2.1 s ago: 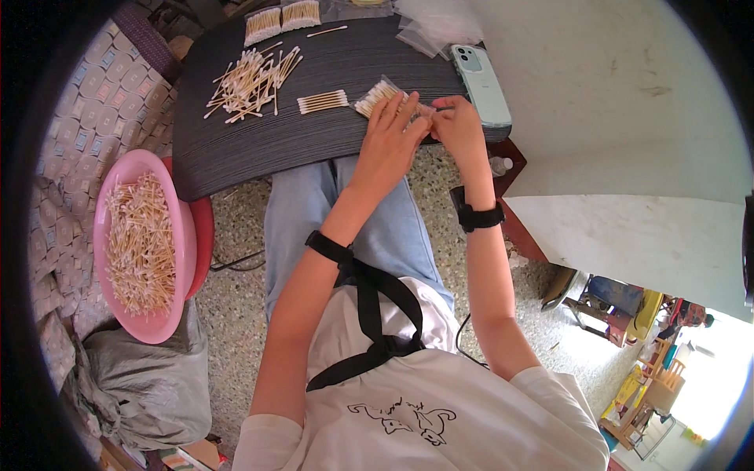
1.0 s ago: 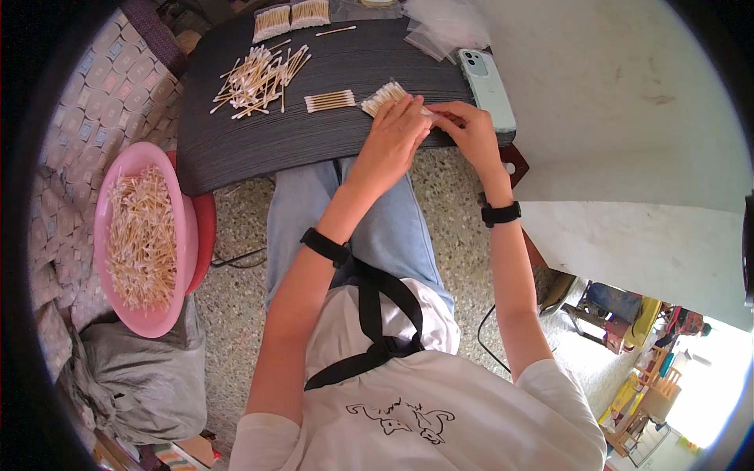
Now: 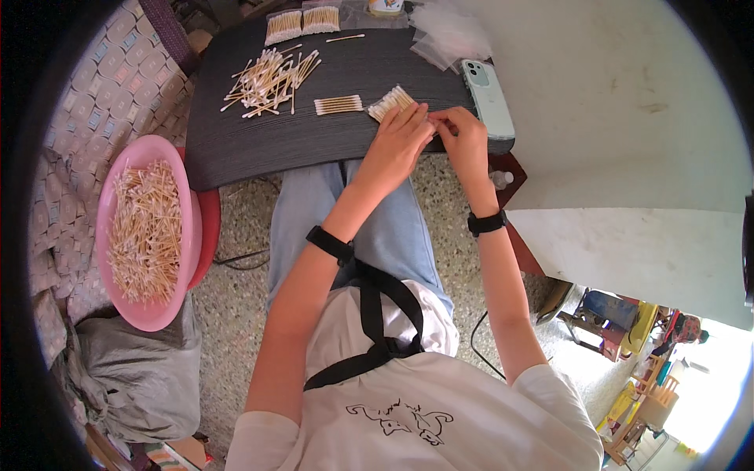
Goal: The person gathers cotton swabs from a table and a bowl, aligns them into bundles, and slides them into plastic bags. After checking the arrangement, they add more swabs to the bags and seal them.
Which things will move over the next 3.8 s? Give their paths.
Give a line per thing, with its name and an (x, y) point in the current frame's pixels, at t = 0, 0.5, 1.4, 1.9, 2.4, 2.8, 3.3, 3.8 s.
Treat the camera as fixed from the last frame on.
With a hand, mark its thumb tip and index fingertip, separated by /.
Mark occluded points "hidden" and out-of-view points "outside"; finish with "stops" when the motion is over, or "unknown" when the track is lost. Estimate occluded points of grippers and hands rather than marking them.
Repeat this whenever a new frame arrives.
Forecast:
clear plastic bag of cotton swabs: (401, 110) (409, 113) (415, 119) stops
small bundle of cotton swabs: (338, 105) (338, 105) (340, 107) (336, 119) (338, 128) (362, 169) (393, 175) (456, 155)
left hand: (428, 136)/(426, 126) (435, 142)/(431, 123) (336, 113)/(335, 101) (332, 122)/(328, 116) (330, 130)/(329, 125) (349, 170)/(356, 163) (386, 164)/(388, 168) (436, 153)/(433, 132)
right hand: (435, 122)/(434, 115) (449, 129)/(449, 124) (351, 112)/(348, 106) (351, 123)/(349, 123) (359, 136)/(349, 124) (371, 170)/(361, 170) (406, 188)/(404, 173) (469, 168)/(468, 167)

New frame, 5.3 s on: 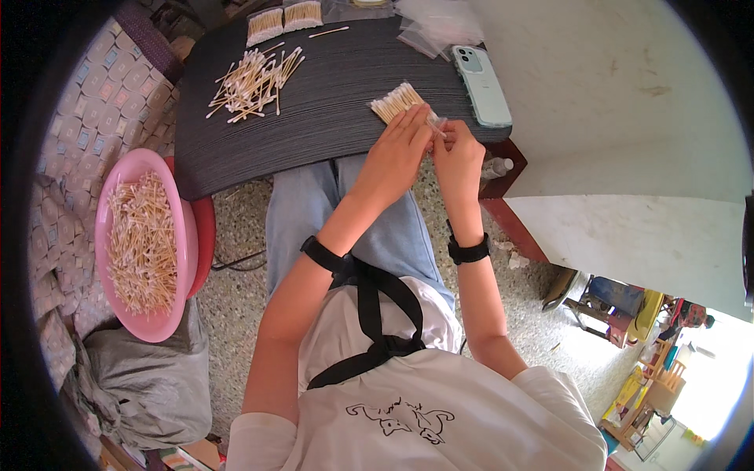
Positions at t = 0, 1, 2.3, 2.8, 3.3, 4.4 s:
clear plastic bag of cotton swabs: (406, 111) (401, 109) (391, 166) (375, 175) (371, 178) (379, 192)
left hand: (425, 142)/(429, 121) (422, 135)/(417, 129) (379, 150)/(379, 140) (352, 153)/(356, 145) (346, 154)/(349, 151) (370, 184)/(362, 171)
right hand: (437, 130)/(439, 127) (432, 130)/(434, 118) (418, 147)/(405, 137) (405, 150)/(382, 146) (396, 166)/(377, 148) (394, 169)/(370, 159)

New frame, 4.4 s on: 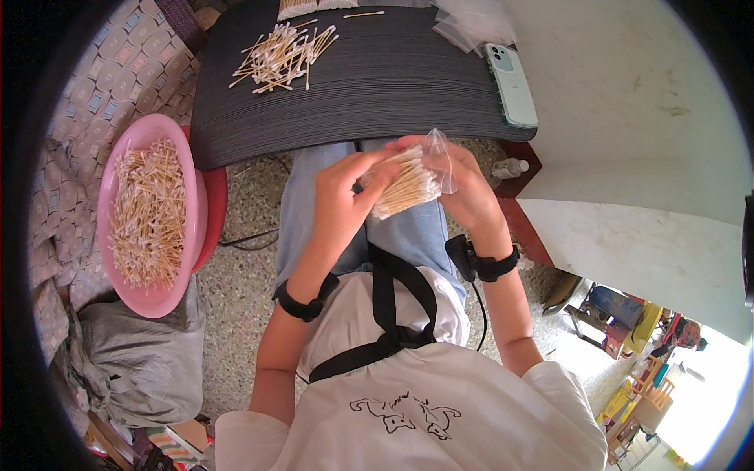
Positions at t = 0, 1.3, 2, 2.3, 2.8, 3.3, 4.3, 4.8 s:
clear plastic bag of cotton swabs: (409, 178) (400, 126) (389, 103) (383, 104) (382, 106) (379, 127) (394, 129) (392, 125)
left hand: (399, 169)/(391, 155) (384, 127)/(388, 115) (377, 87)/(380, 90) (367, 87)/(371, 92) (372, 86)/(374, 83) (363, 83)/(362, 93) (389, 121)/(387, 118) (377, 112)/(380, 114)
right hand: (425, 157)/(400, 144) (403, 135)/(400, 107) (400, 85)/(381, 83) (399, 82)/(376, 87) (401, 78)/(378, 91) (402, 81)/(391, 100) (402, 111)/(397, 106) (389, 120)/(385, 106)

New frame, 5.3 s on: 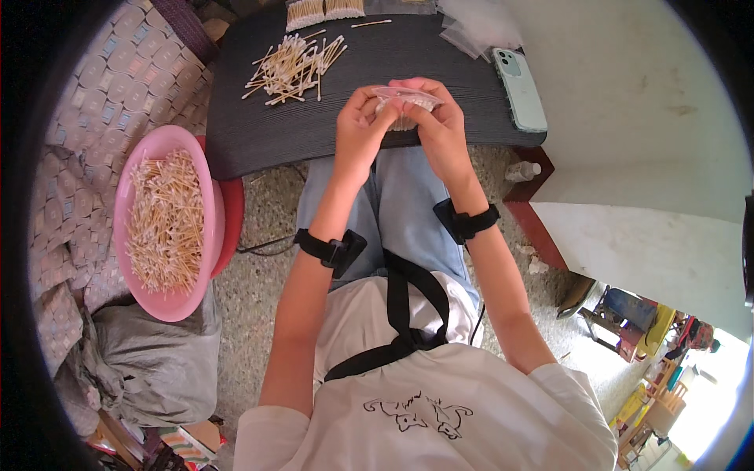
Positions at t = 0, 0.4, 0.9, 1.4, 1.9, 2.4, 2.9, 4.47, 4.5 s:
clear plastic bag of cotton swabs: (402, 110) (395, 111) (436, 102) (461, 95) stops
small bundle of cotton swabs: hidden hidden hidden hidden hidden (332, 89) (355, 108) (365, 98) (365, 97)
left hand: (395, 100)/(393, 92) (379, 90)/(389, 93) (357, 85)/(371, 92) (320, 96)/(294, 68) (307, 94)/(303, 71) (305, 94)/(301, 72) (300, 86)/(289, 67) (349, 101)/(347, 96) (348, 101)/(346, 97)
right hand: (409, 102)/(405, 82) (414, 90)/(403, 92) (463, 84)/(456, 82) (384, 98)/(370, 64) (334, 82)/(316, 65) (356, 87)/(351, 79) (367, 112)/(355, 91) (386, 99)/(383, 94) (386, 99)/(384, 94)

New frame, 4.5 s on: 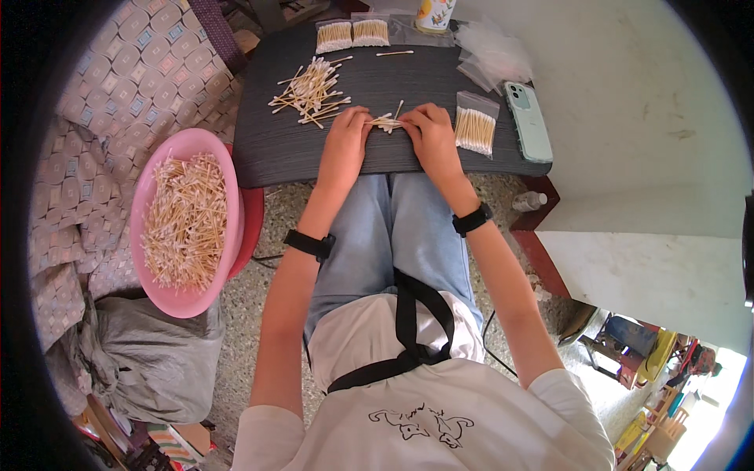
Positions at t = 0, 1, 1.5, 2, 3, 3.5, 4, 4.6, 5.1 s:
left hand: (370, 124)/(368, 120) (371, 129)/(375, 108) (372, 118)/(385, 96) (363, 105)/(374, 93) (384, 135)/(384, 111) (383, 143)/(380, 112) (386, 150)/(382, 116) (381, 140)/(379, 111) (379, 144)/(381, 113)
right hand: (405, 124)/(403, 119) (392, 131)/(387, 111) (400, 125)/(388, 113) (396, 130)/(395, 117) (389, 142)/(393, 114) (382, 145)/(392, 110) (388, 153)/(397, 121) (397, 163)/(394, 142) (399, 141)/(399, 123)

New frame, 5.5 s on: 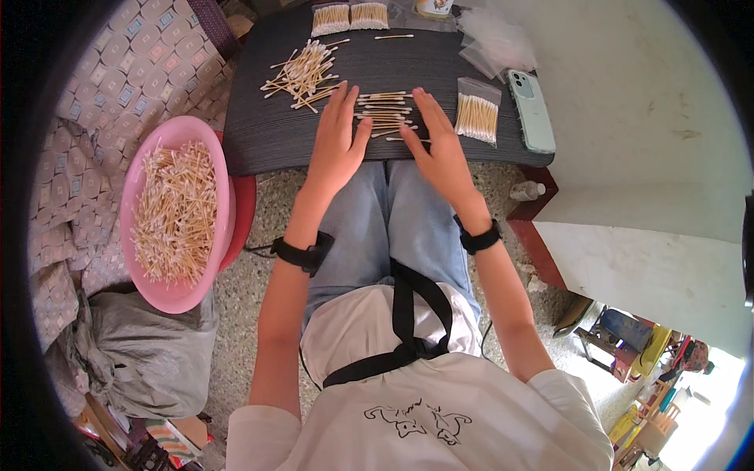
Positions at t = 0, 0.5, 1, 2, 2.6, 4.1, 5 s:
small bundle of cotton swabs: (384, 117) (385, 109) (388, 105) (391, 109) (389, 115) (392, 130) (395, 132)
left hand: (373, 120)/(360, 87) (377, 103)/(366, 74) (368, 72)/(371, 58) (377, 124)/(380, 101) (376, 124)/(376, 109) (385, 137)/(386, 122) (378, 139)/(380, 127)
right hand: (407, 131)/(416, 96) (397, 120)/(404, 87) (404, 85)/(405, 63) (410, 123)/(408, 102) (408, 128)/(404, 116) (413, 139)/(402, 124) (414, 140)/(409, 127)

